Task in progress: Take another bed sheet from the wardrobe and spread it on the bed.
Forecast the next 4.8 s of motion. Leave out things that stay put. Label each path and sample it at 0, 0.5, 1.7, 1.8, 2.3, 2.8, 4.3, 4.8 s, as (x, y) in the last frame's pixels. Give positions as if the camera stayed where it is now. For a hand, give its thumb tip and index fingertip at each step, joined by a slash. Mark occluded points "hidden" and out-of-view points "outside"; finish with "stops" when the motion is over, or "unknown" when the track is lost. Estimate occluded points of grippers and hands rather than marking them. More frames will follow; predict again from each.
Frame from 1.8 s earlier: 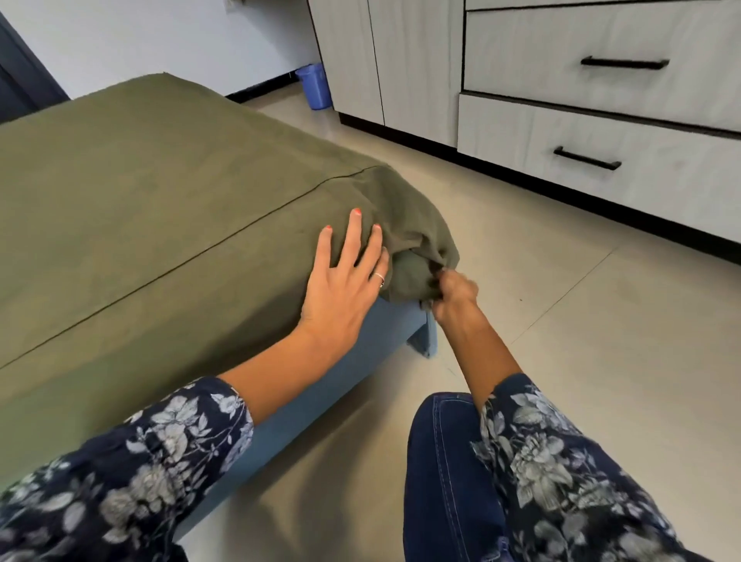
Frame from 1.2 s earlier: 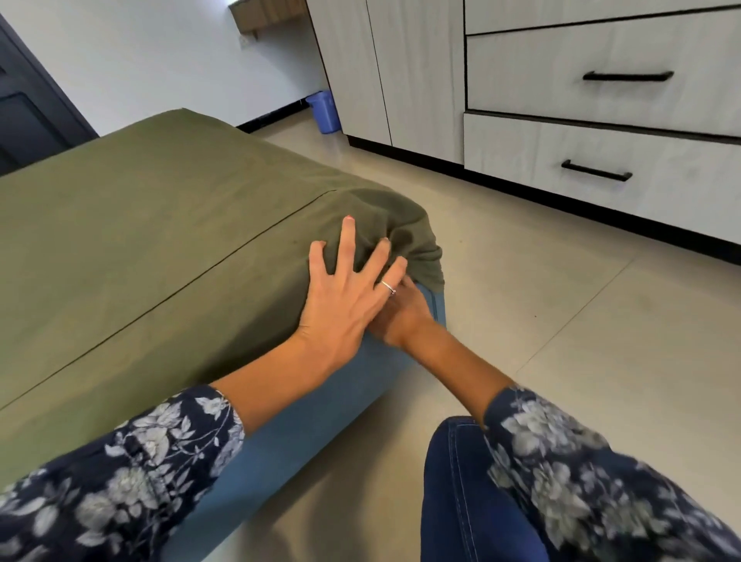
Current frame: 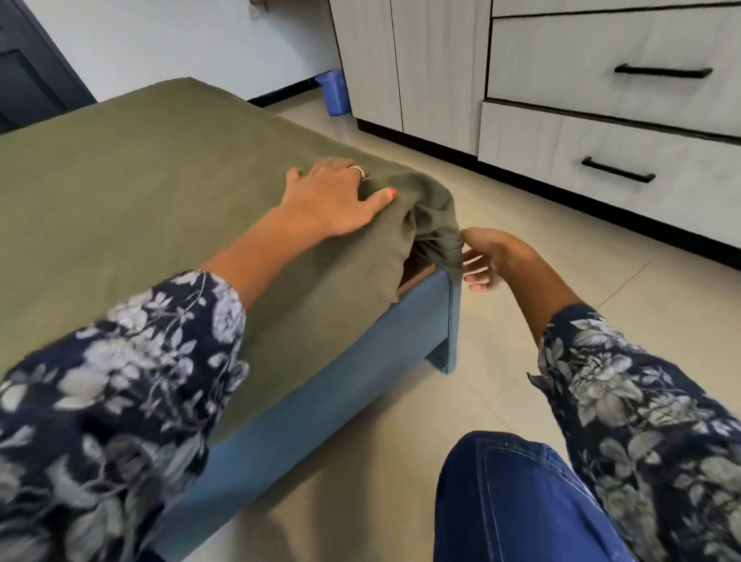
olive green bed sheet: (174, 214) (210, 202) (184, 185) (180, 195) (175, 182) (136, 149) (183, 225) (154, 192)
left hand: (394, 187)/(368, 179) (390, 196)/(386, 193) (376, 206)/(374, 204) (378, 208)/(376, 210) (382, 197)/(379, 206) (342, 129)/(328, 134) (351, 124)/(341, 192) (375, 131)/(410, 168)
right hand: (453, 248)/(458, 264) (462, 272)/(457, 273) (394, 239)/(386, 202) (401, 245)/(387, 200) (349, 172)/(389, 232) (336, 110)/(353, 133) (315, 168)/(319, 175) (338, 149)/(341, 158)

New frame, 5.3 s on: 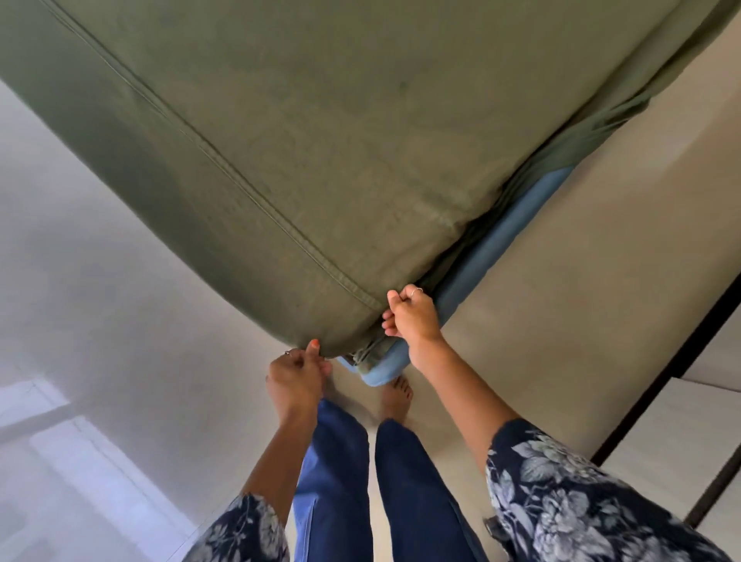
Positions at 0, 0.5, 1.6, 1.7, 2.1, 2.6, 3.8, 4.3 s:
olive green bed sheet: (336, 127) (326, 119) (395, 53) (414, 49) (445, 52) (445, 63) (408, 123) (384, 152)
left hand: (311, 341)/(328, 363) (292, 330)/(331, 344) (486, 174)/(483, 184) (514, 163)/(507, 172) (616, 162)/(570, 122) (592, 161)/(535, 160) (460, 301)/(417, 301) (412, 354)/(385, 338)
right hand: (393, 293)/(396, 304) (430, 272)/(407, 278) (598, 154)/(571, 194) (618, 141)/(570, 177) (605, 88)/(617, 79) (573, 116)/(574, 122) (452, 259)/(458, 257) (390, 331)/(412, 308)

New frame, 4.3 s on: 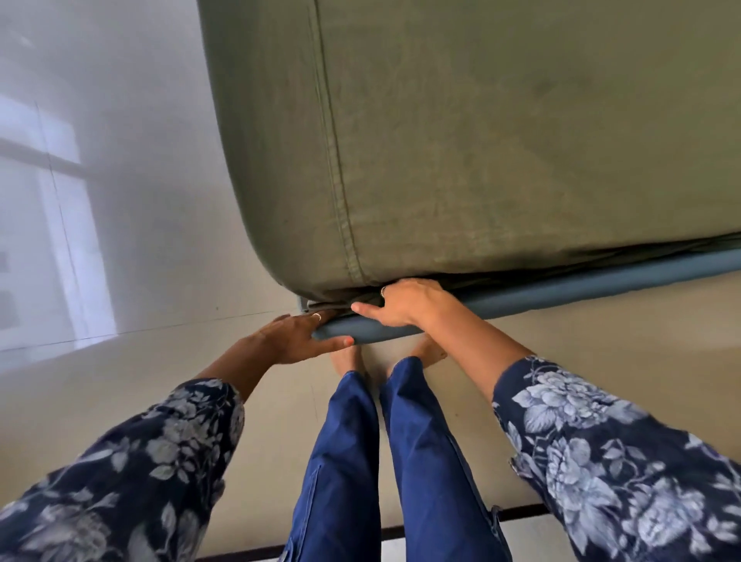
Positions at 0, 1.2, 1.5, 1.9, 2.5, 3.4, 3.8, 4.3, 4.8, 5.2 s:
olive green bed sheet: (475, 139) (628, 30) (727, 46) outside outside outside outside outside outside outside
left hand: (356, 339)/(347, 307) (565, 287)/(549, 275) (695, 302)/(682, 283) outside outside outside outside outside outside outside
right hand: (354, 305)/(391, 300) (654, 253)/(640, 259) outside outside outside outside outside outside outside outside

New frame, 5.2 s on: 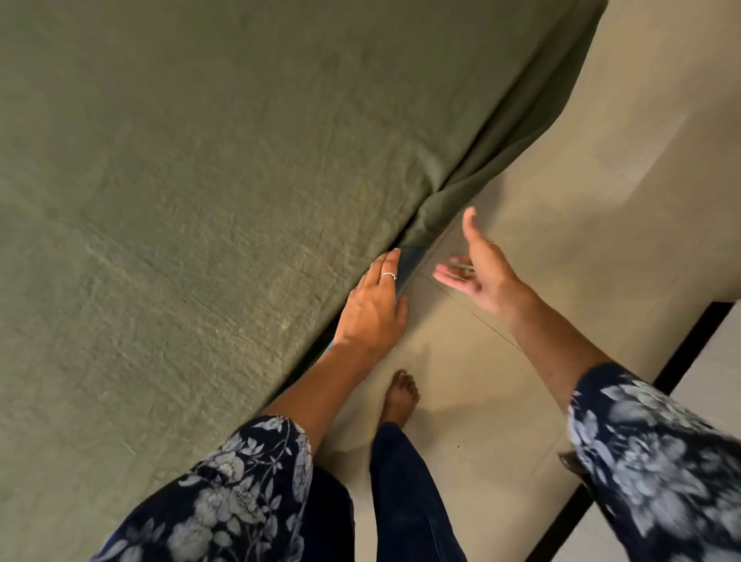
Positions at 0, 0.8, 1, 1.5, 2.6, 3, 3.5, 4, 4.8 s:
olive green bed sheet: (232, 209) (266, 149) (263, 147) (267, 88) (296, 52) (311, 39) (316, 56) (330, 50) (350, 14)
left hand: (402, 294)/(392, 246) (460, 235)/(423, 199) (456, 231)/(428, 217) (453, 216)/(430, 219) (476, 157)/(462, 137) (518, 161)/(494, 114) (522, 155)/(492, 120) (550, 118)/(520, 75) (553, 99)/(520, 76)
right hand: (461, 211)/(455, 235) (444, 205)/(442, 187) (429, 201)/(440, 191) (431, 180)/(447, 189) (512, 131)/(491, 140) (526, 82)/(529, 67) (507, 126)/(505, 116) (565, 73)/(538, 113) (545, 47)/(540, 71)

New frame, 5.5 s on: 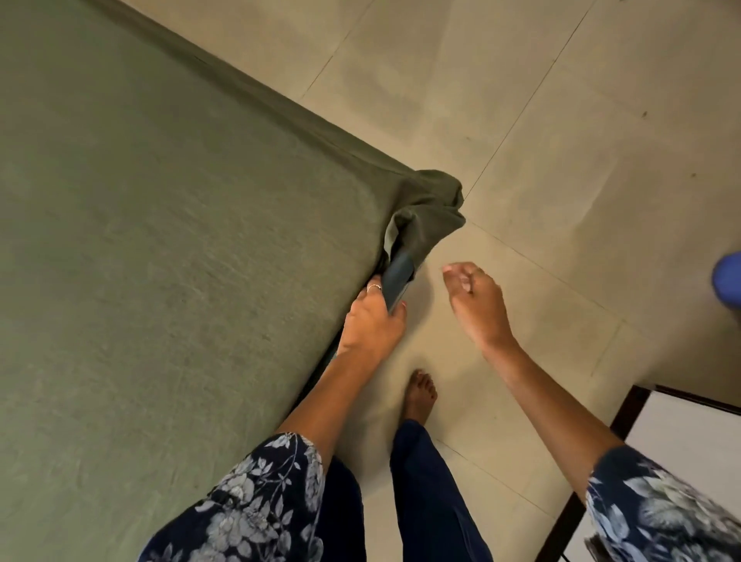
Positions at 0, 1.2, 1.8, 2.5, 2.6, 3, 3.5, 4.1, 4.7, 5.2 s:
olive green bed sheet: (174, 267) (184, 211) (165, 224) (164, 222) (167, 220) (170, 159) (145, 193) (81, 215) (88, 196) (76, 183)
left hand: (400, 302)/(375, 274) (453, 233)/(413, 221) (442, 236)/(409, 234) (439, 203)/(421, 186) (439, 202)/(424, 183) (404, 166)/(371, 129) (377, 168)/(286, 187) (378, 181)/(290, 188) (372, 179)/(286, 183) (384, 176)/(301, 201)
right hand: (446, 266)/(441, 267) (420, 197)/(414, 184) (430, 169)/(435, 168) (429, 153)/(433, 145) (440, 179)/(451, 183) (416, 125)/(416, 129) (337, 132)/(256, 112) (357, 160)/(262, 148) (349, 153)/(264, 158) (262, 201)/(231, 229)

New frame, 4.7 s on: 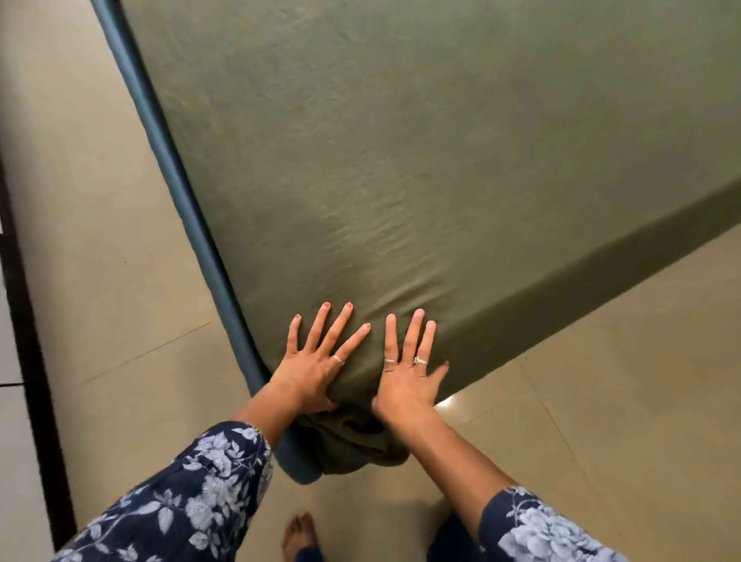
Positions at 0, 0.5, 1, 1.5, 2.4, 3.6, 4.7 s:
olive green bed sheet: (417, 174) (435, 170) (435, 229) (468, 286) (482, 289) (407, 349) (405, 331)
left hand: (345, 402)/(362, 321) (343, 416)/(358, 328) (351, 405)/(363, 329) (356, 407)/(354, 341) (421, 370)/(411, 311) (346, 414)/(319, 403) (304, 408)/(291, 387)
right hand: (379, 396)/(397, 316) (364, 295)/(364, 260) (365, 302)/(354, 253) (368, 321)/(355, 283) (427, 322)/(415, 276) (382, 411)/(366, 405) (364, 418)/(362, 393)

